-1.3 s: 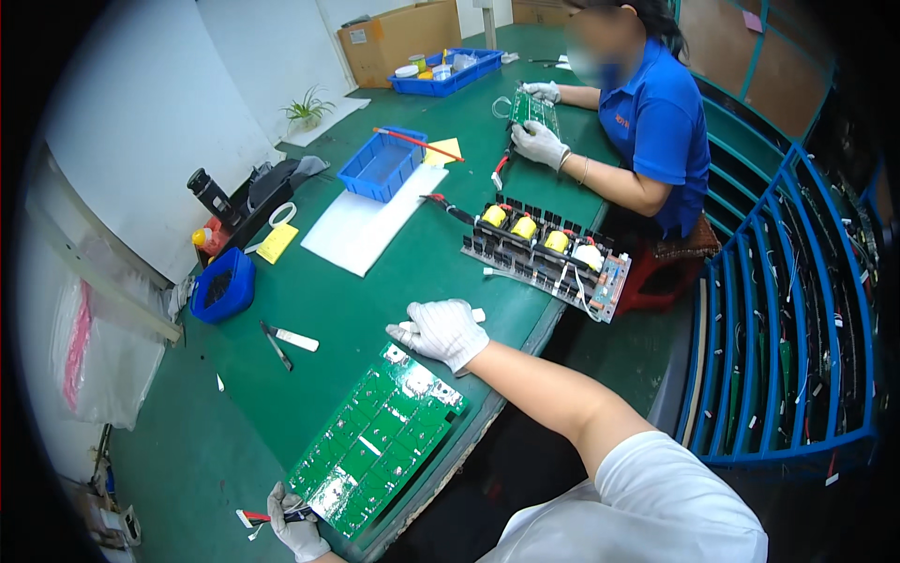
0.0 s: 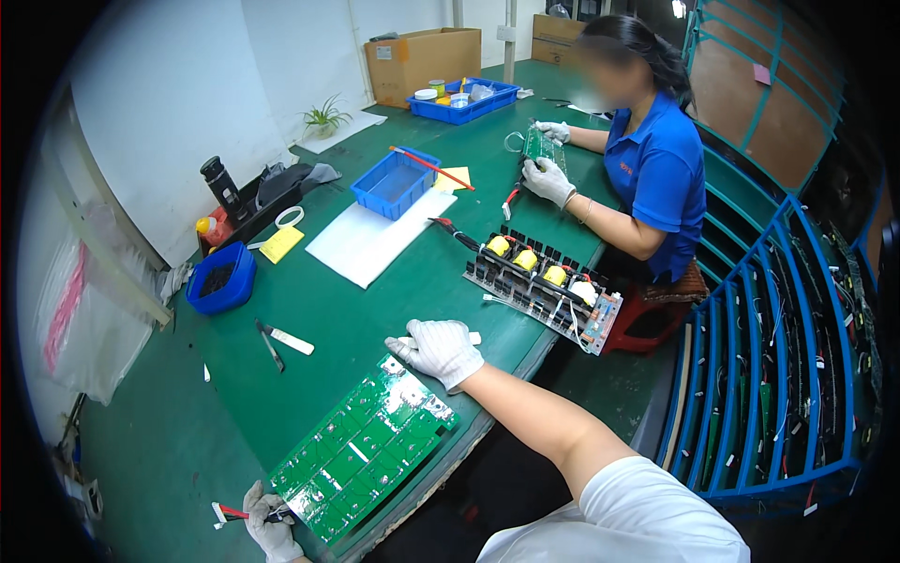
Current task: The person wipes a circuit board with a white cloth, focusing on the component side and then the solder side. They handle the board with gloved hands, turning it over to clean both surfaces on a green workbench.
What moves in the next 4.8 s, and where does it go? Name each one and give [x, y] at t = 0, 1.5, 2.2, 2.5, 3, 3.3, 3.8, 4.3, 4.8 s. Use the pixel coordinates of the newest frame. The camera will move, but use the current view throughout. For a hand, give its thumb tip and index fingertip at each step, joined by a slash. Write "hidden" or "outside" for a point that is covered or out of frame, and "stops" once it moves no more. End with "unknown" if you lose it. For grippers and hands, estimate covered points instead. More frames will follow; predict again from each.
left hand: [257, 501]/[254, 482] [252, 492]/[261, 470] [247, 493]/[256, 474] [247, 495]/[252, 476] [250, 499]/[252, 485] [242, 499]/[250, 503] [248, 498]/[252, 485] [252, 501]/[256, 491] [252, 498]/[255, 482]
right hand: [391, 343]/[421, 340] [411, 323]/[429, 307] [399, 334]/[426, 321] [395, 335]/[424, 324] [391, 340]/[419, 332] [453, 258]/[445, 280] [488, 269]/[472, 300] [491, 272]/[472, 302] [476, 279]/[462, 309]

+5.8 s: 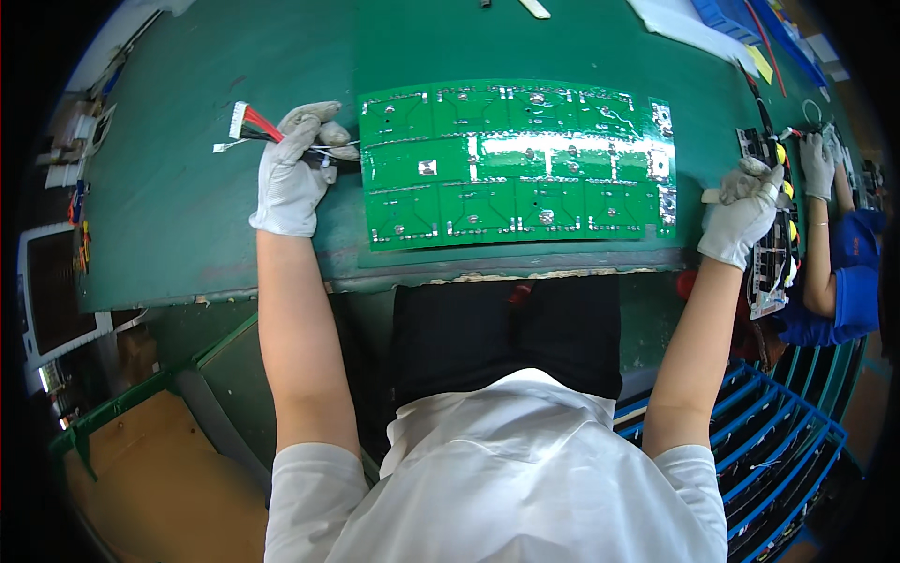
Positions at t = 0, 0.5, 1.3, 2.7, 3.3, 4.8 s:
large green circuit board with wires: [523, 162] [523, 158] [518, 156] [521, 161] [523, 161] [512, 177]
flat metal scraper with white handle: [713, 196] [714, 194] [715, 194] [754, 170] [748, 162] [741, 166]
left hand: [306, 120]/[328, 107] [309, 120]/[331, 109] [324, 119]/[342, 111] [318, 127]/[330, 112] [319, 125]/[336, 103] [300, 139]/[313, 112]
right hand: [780, 171]/[742, 160] [782, 168]/[743, 156] [782, 165]/[746, 155] [745, 145]/[716, 148] [734, 139]/[713, 146] [731, 140]/[705, 146]

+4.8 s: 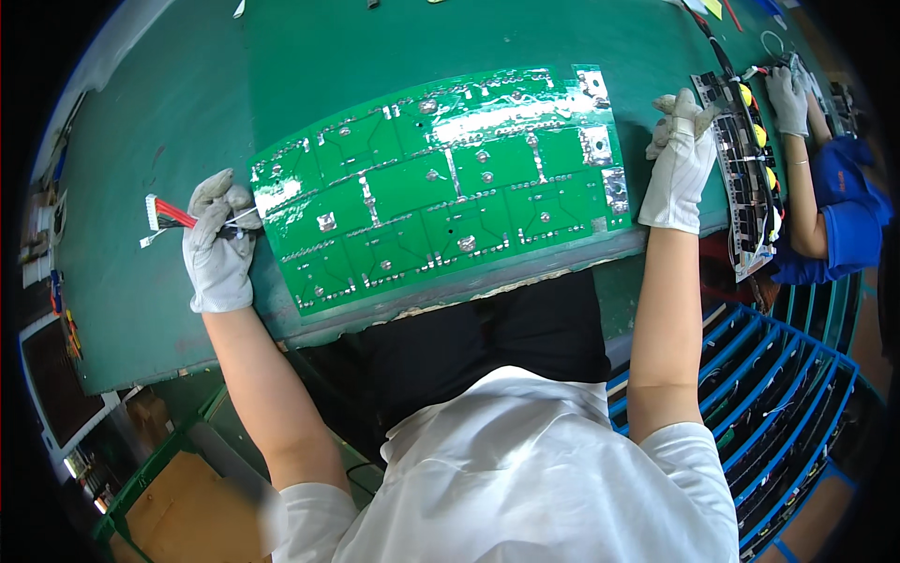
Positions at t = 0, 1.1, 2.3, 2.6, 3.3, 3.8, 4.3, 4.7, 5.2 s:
large green circuit board with wires: [443, 183] [429, 202] [429, 214] [432, 220] [438, 216] [441, 200] [442, 190] stops
flat metal scraper with white handle: [703, 120] [714, 124] [734, 144] [733, 146] [733, 145] [672, 165] [621, 185] stops
left hand: [217, 208]/[224, 174] [197, 212]/[207, 188] [202, 224]/[206, 225] [194, 224]/[200, 226] [202, 230]/[211, 207] [200, 201]/[213, 177] stops
right hand: [686, 92]/[657, 102] [692, 97]/[656, 106] [711, 112]/[683, 110] [712, 112]/[681, 114] [712, 110]/[679, 111] [686, 159]/[678, 149] [626, 191]/[635, 182] stops

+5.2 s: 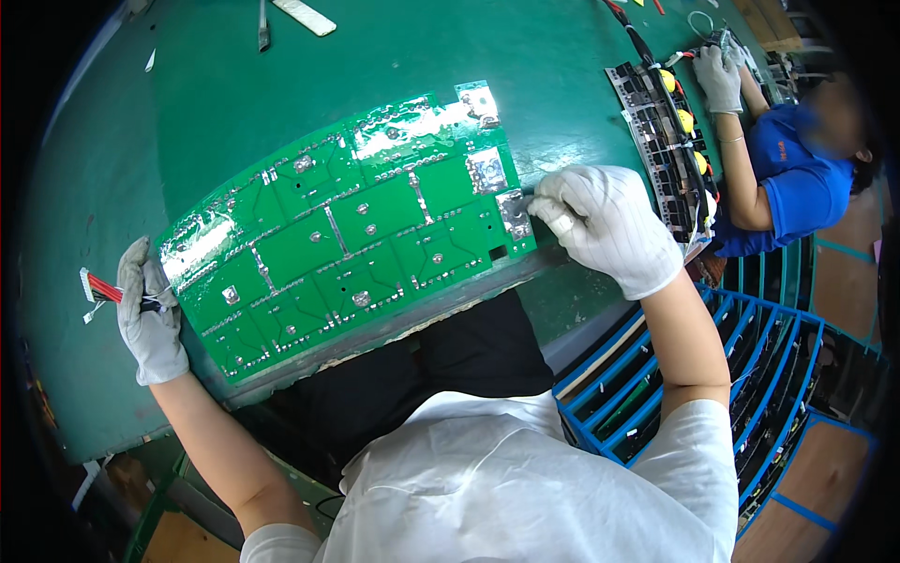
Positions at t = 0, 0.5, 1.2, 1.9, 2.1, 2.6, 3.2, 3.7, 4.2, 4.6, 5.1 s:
large green circuit board with wires: [352, 225] [350, 224] [355, 237] [356, 245] stops
flat metal scraper with white handle: [525, 203] [526, 207] [529, 157] [508, 172] [510, 169] [508, 164] [511, 172] [509, 171] [509, 165] [512, 176] [535, 162]
right hand: [535, 203]/[546, 197] [537, 208]/[551, 202] [545, 158]/[546, 156] [520, 168]/[531, 159] [522, 172]/[531, 162] [521, 169]/[527, 157] [524, 176]/[532, 163] [524, 176]/[535, 161] [520, 172]/[529, 157] [521, 180]/[528, 168] [533, 163]/[557, 163]

